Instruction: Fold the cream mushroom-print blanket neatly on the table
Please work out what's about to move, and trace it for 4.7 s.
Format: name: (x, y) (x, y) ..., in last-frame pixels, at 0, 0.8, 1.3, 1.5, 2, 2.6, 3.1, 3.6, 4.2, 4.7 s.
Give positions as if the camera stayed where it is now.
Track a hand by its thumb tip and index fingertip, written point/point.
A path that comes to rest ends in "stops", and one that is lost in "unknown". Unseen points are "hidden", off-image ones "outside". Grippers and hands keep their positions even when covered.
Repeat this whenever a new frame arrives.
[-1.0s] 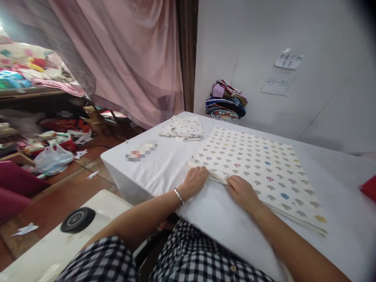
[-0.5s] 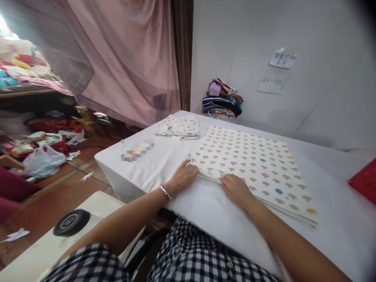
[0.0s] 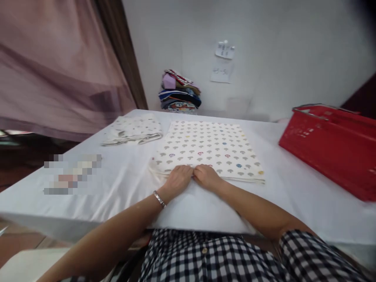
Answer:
left hand: (188, 174)/(190, 175) (189, 172)/(190, 173) (189, 173)/(191, 172) (189, 173)/(192, 173) (193, 177)/(193, 178) (195, 180)/(197, 177) (214, 180)/(213, 180) (213, 177)/(211, 180) (216, 182)/(216, 180) (215, 175)/(216, 176)
right hand: (194, 175)/(194, 175) (274, 180)/(270, 179) (262, 176)/(268, 180) (261, 179)/(269, 183) (271, 176)/(274, 178) (272, 182)/(274, 183) (255, 182)/(251, 184) (254, 183)/(251, 184) (255, 186)/(253, 185) (258, 183)/(252, 181)

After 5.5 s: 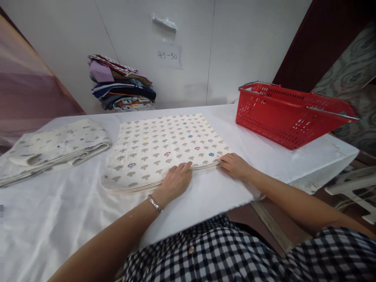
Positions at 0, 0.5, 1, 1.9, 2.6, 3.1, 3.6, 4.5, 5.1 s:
left hand: (187, 174)/(188, 178) (191, 176)/(193, 180) (192, 177)/(193, 180) (203, 178)/(204, 181) (202, 178)/(204, 181) (202, 177)/(207, 174) (205, 176)/(207, 176) stops
right hand: (222, 167)/(221, 167) (226, 168)/(223, 170) (226, 168)/(224, 170) (228, 169)/(221, 169) (227, 171)/(223, 171) (229, 172)/(221, 169) (231, 170)/(224, 167) (231, 158)/(240, 164) (234, 162)/(241, 169)

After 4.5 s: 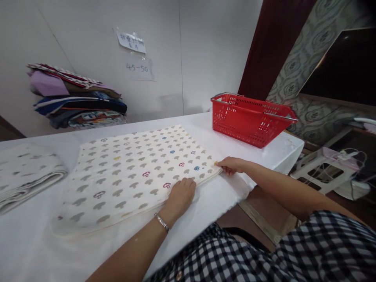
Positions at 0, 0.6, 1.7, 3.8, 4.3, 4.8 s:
cream mushroom-print blanket: (142, 160) (142, 161) (152, 165) (150, 168) (150, 164) (150, 164)
left hand: (190, 189)/(192, 190) (191, 191)/(193, 192) (121, 185)/(115, 178) unknown
right hand: (214, 165)/(223, 169) (217, 169)/(224, 174) (188, 157)/(188, 150) (187, 151)/(188, 145) (179, 145)/(180, 140) (152, 137)/(155, 133)

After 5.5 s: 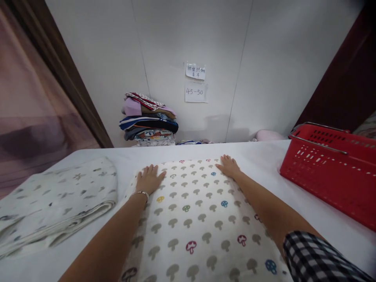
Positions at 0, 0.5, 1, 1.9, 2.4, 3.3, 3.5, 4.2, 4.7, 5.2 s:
cream mushroom-print blanket: (193, 210) (193, 210) (193, 210) (207, 226) (206, 226) (205, 229) (206, 231) (204, 231) (205, 233) (204, 236)
left hand: (164, 173)/(157, 167) (147, 193)/(153, 184) (136, 258)/(140, 228) outside outside outside outside outside outside outside
right hand: (217, 164)/(221, 158) (234, 196)/(235, 182) (253, 214)/(251, 197) outside outside outside outside outside outside outside

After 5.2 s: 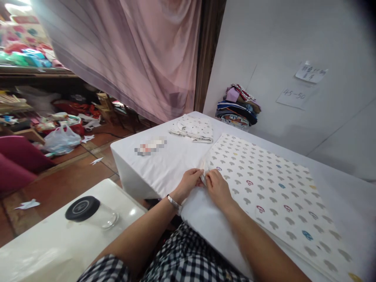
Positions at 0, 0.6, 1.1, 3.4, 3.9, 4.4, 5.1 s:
cream mushroom-print blanket: (261, 177) (261, 176) (259, 176) hidden hidden (246, 161) (254, 171)
left hand: (206, 171)/(203, 176) (195, 176)/(195, 177) (194, 176)/(194, 170) unknown
right hand: (208, 177)/(205, 180) (205, 184)/(203, 189) (202, 172)/(201, 163) unknown

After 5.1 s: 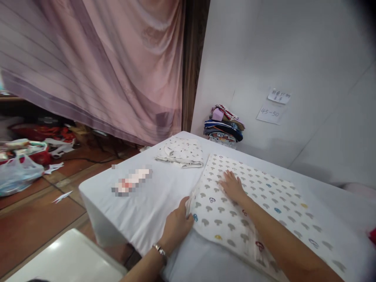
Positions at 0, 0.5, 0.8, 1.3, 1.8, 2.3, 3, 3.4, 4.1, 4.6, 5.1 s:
cream mushroom-print blanket: (250, 198) (259, 197) (256, 197) (252, 193) (251, 193) (251, 194) (250, 192) (249, 196) (244, 196) (242, 196) (247, 201)
left hand: (188, 215)/(188, 198) (196, 216)/(201, 196) (195, 214)/(196, 195) (209, 174)/(206, 180) (207, 172)/(205, 178) (210, 175)/(206, 179) (204, 176)/(204, 179) (204, 175)/(204, 176) (201, 174)/(201, 177) stops
right hand: (221, 182)/(223, 174) (197, 184)/(202, 191) (203, 191)/(203, 190) (205, 189)/(205, 187) (205, 186)/(207, 186) (204, 180)/(207, 183) (207, 181)/(208, 183) (204, 182)/(204, 183) (278, 199)/(283, 195) (278, 191)/(283, 187) (277, 183)/(281, 182)

